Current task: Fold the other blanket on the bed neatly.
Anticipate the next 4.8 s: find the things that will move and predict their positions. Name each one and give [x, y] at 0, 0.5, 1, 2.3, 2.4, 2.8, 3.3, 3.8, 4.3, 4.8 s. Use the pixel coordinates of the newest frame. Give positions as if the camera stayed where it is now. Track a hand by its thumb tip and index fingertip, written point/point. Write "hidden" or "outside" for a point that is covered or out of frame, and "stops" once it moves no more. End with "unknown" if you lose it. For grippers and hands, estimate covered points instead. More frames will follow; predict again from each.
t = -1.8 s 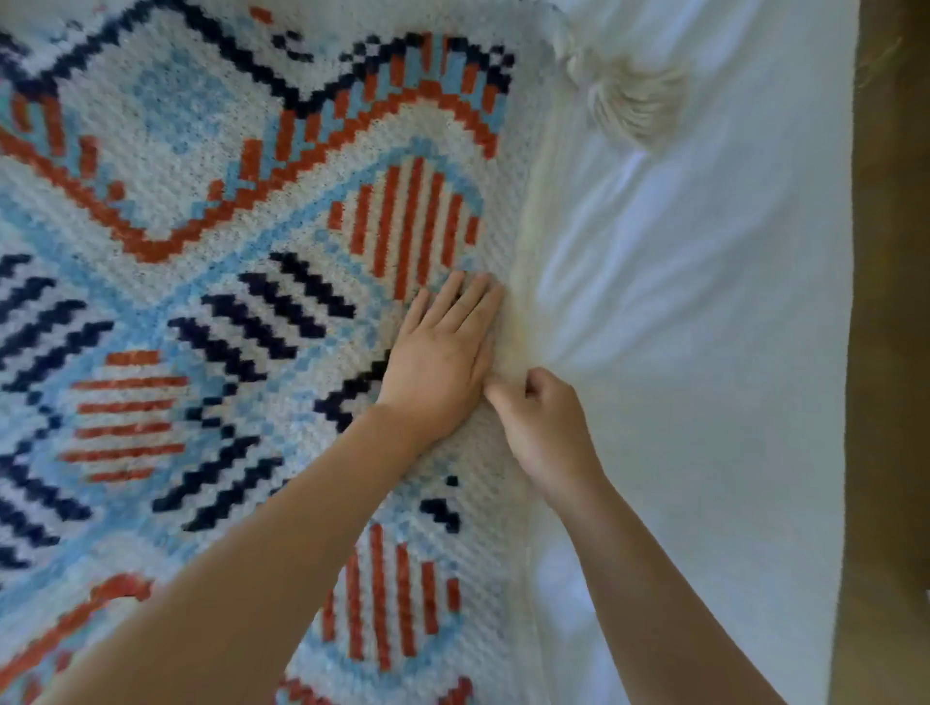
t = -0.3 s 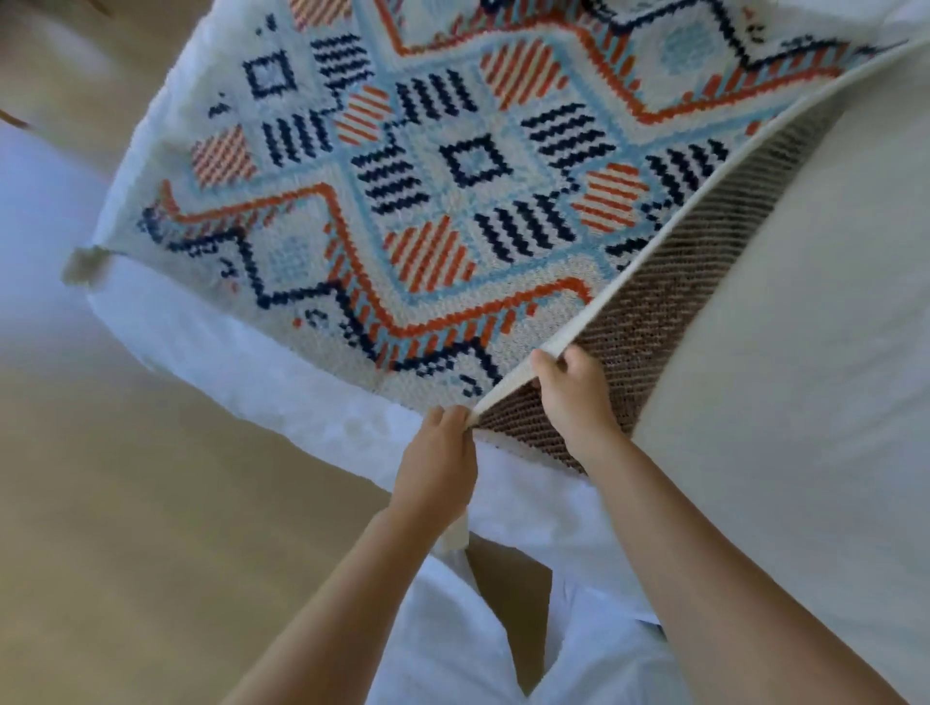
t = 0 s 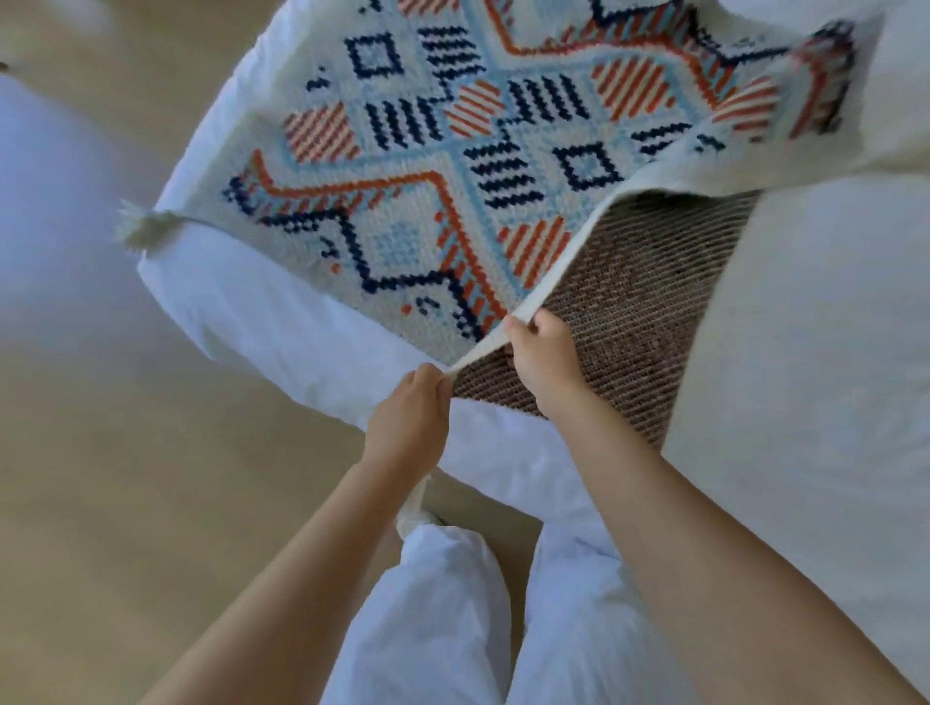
patterned woven blanket with tassels: [559, 189] [423, 135] [337, 134] [327, 154] [339, 155] [363, 157] [367, 129] [391, 129] [410, 67] [437, 4]
left hand: [447, 368]/[438, 394] [254, 258]/[251, 277] [194, 208]/[187, 202] [213, 126]/[232, 150] [241, 134]/[256, 150] [262, 113]/[274, 135] [296, 71]/[312, 97] [376, 13]/[392, 29] outside/[475, 14] outside
right hand: [509, 313]/[519, 338] [328, 209]/[332, 236] [231, 157]/[231, 183] [214, 190]/[228, 212] [216, 195]/[227, 215] [211, 204]/[222, 217] [274, 95]/[297, 112] [303, 64]/[331, 87] outside/[399, 9] outside

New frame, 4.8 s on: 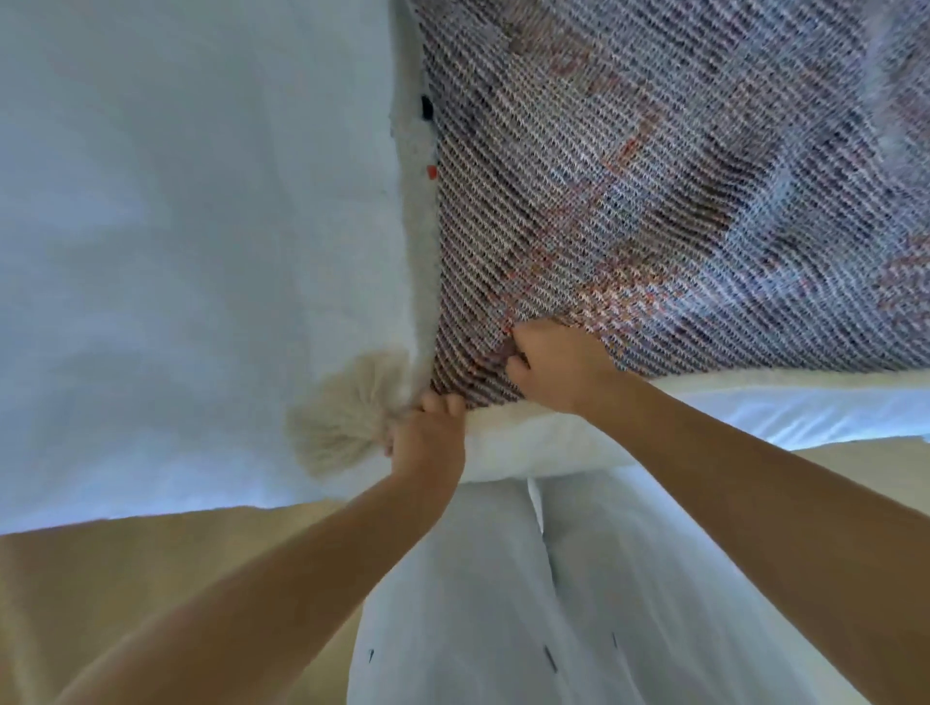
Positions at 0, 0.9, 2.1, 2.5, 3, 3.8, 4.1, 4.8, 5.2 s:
patterned woven blanket with tassels: [697, 189] [582, 186] [620, 106] [594, 114] [705, 126] [844, 147] [864, 150] [839, 131] [659, 152]
left hand: [436, 437]/[438, 398] [432, 403]/[416, 422] [420, 232]/[405, 244] [416, 210]/[415, 213] [597, 258]/[600, 221] outside outside [924, 313]/outside [644, 347]/[646, 348]
right hand: [508, 348]/[521, 346] [417, 297]/[439, 321] [395, 144]/[420, 161] [383, 51]/[419, 37] [667, 188]/[669, 176] outside outside outside/[892, 137] [678, 139]/[676, 143]

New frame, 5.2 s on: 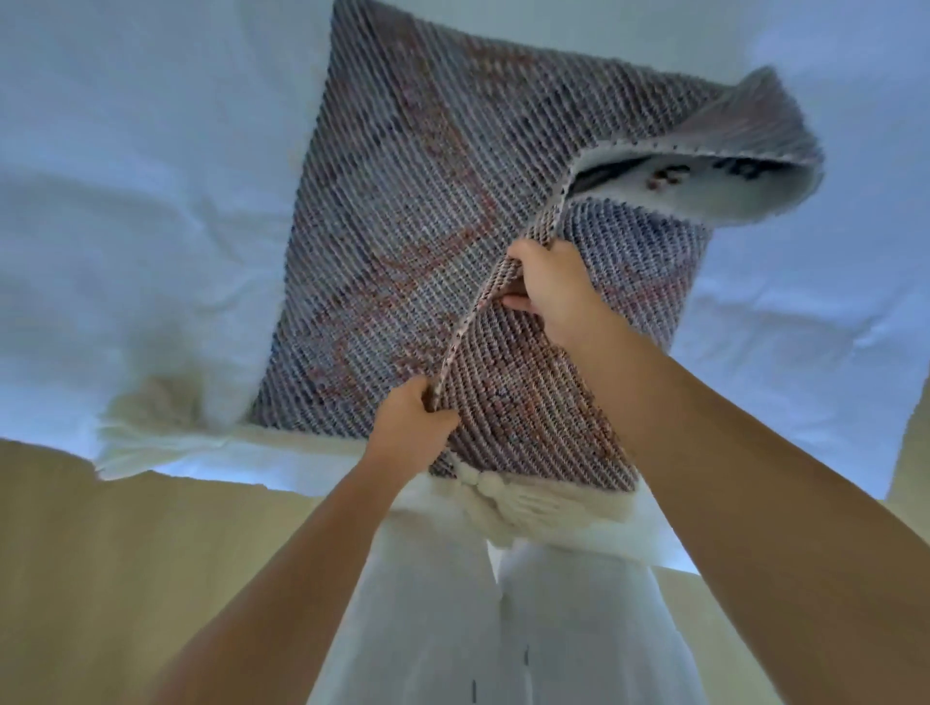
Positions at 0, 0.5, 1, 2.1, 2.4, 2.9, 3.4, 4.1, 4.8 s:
patterned woven blanket with tassels: [487, 254] [408, 225] [384, 242] [449, 214] [439, 201] [450, 215] [448, 213] [468, 220] [467, 243]
left hand: [450, 415]/[445, 416] [310, 384]/[299, 375] [236, 434]/[252, 431] [333, 202]/[328, 210] [318, 202]/[305, 212] [410, 51]/[394, 69] [368, 41]/outside [489, 44]/[449, 39] [456, 83]/[431, 70]
right hand: [511, 249]/[515, 252] [275, 260]/[311, 285] [300, 323]/[295, 334] [340, 192]/[370, 225] [330, 191]/[337, 205] [396, 109]/[391, 118] [438, 69]/[455, 43] [579, 68]/[639, 78] [549, 82]/[590, 73]

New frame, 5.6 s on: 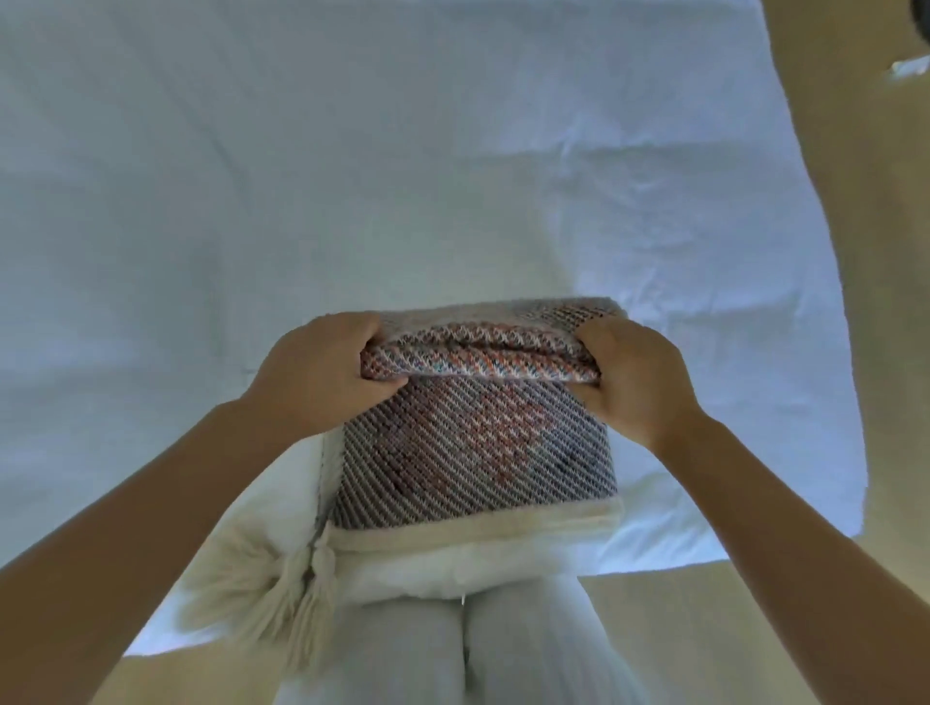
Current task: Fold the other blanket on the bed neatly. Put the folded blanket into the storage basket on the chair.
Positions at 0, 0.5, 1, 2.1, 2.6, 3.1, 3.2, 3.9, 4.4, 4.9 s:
patterned woven blanket with tassels: [477, 400] [465, 433] [471, 435] [465, 428] [463, 436] [596, 619] outside outside outside hidden
left hand: [409, 369]/[376, 357] [380, 539]/[380, 513] [473, 463]/[441, 457] [426, 448]/[336, 436] [395, 438]/[347, 438] [546, 550]/[529, 533] [628, 661]/[608, 636] outside unknown
right hand: [578, 390]/[590, 360] [560, 511]/[552, 484] [522, 459]/[541, 460] [526, 418]/[557, 384] [538, 420]/[587, 424] [668, 660]/[673, 668] outside outside unknown

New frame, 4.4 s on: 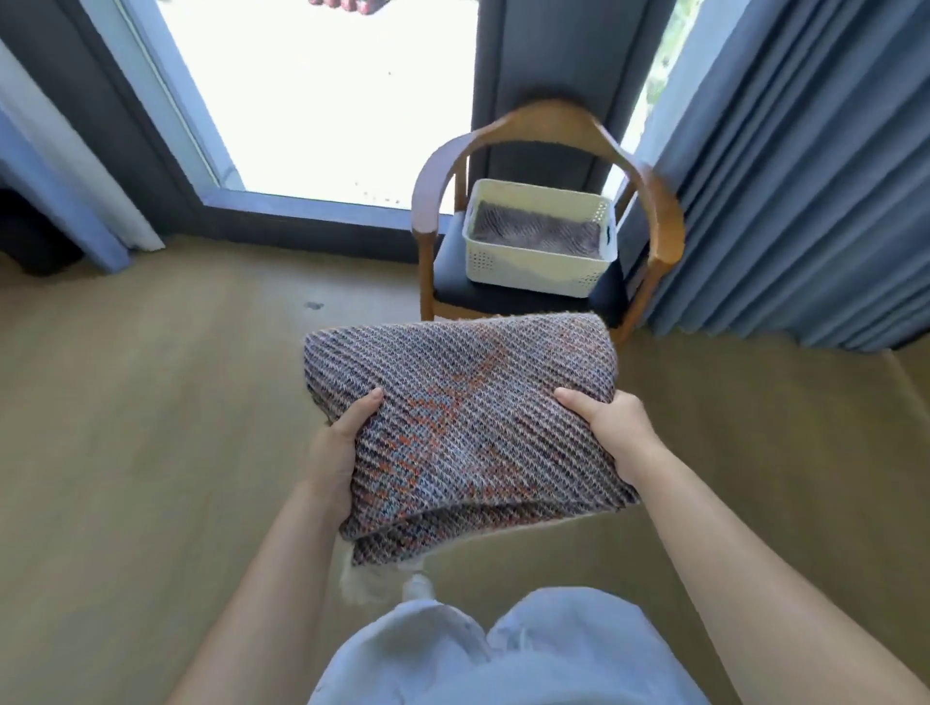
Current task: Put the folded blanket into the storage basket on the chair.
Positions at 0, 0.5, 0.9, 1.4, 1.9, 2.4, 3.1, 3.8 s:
patterned woven blanket with tassels: [468, 429] [536, 272] [569, 171] [559, 145] [536, 211] [538, 220] stops
left hand: [387, 394]/[398, 402] [488, 222]/[491, 240] [533, 112]/[531, 129] [530, 108]/[530, 120] [496, 203]/[481, 203] [499, 223]/[476, 214] [524, 252]/[497, 221] [517, 240]/[502, 238]
right hand: [553, 388]/[568, 392] [599, 268]/[611, 290] [618, 172]/[630, 201] [601, 152]/[610, 178] [577, 218]/[588, 228] [572, 232]/[597, 218] [534, 250]/[561, 230] [552, 237]/[558, 246]

